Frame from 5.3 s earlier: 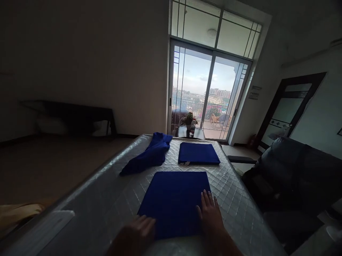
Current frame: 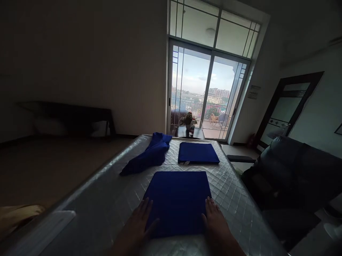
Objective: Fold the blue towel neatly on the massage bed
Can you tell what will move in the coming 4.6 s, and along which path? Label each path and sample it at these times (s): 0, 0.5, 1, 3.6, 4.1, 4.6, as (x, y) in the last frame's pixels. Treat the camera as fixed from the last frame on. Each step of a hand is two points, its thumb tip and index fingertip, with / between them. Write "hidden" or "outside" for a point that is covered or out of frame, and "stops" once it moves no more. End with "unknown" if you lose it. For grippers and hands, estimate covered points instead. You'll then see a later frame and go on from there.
blue towel: (178, 201) (178, 201) (178, 201) hidden (201, 144) (199, 151)
left hand: (160, 217)/(152, 201) (161, 217)/(152, 202) (205, 181)/(205, 178) unknown
right hand: (203, 213)/(206, 200) (198, 178)/(201, 171) (199, 181)/(200, 172) unknown

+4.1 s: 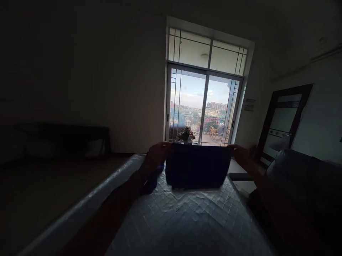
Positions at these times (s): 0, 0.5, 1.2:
blue towel: (197, 166) (196, 172) (196, 173)
right hand: (229, 150)/(227, 150) (219, 180)/(215, 181) (220, 185)/(217, 181)

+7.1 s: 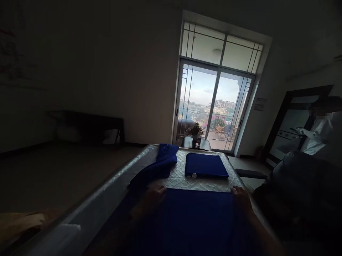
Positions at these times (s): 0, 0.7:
left hand: (168, 191)/(169, 193) (183, 197)/(180, 189)
right hand: (234, 194)/(229, 192) (229, 199)/(225, 195)

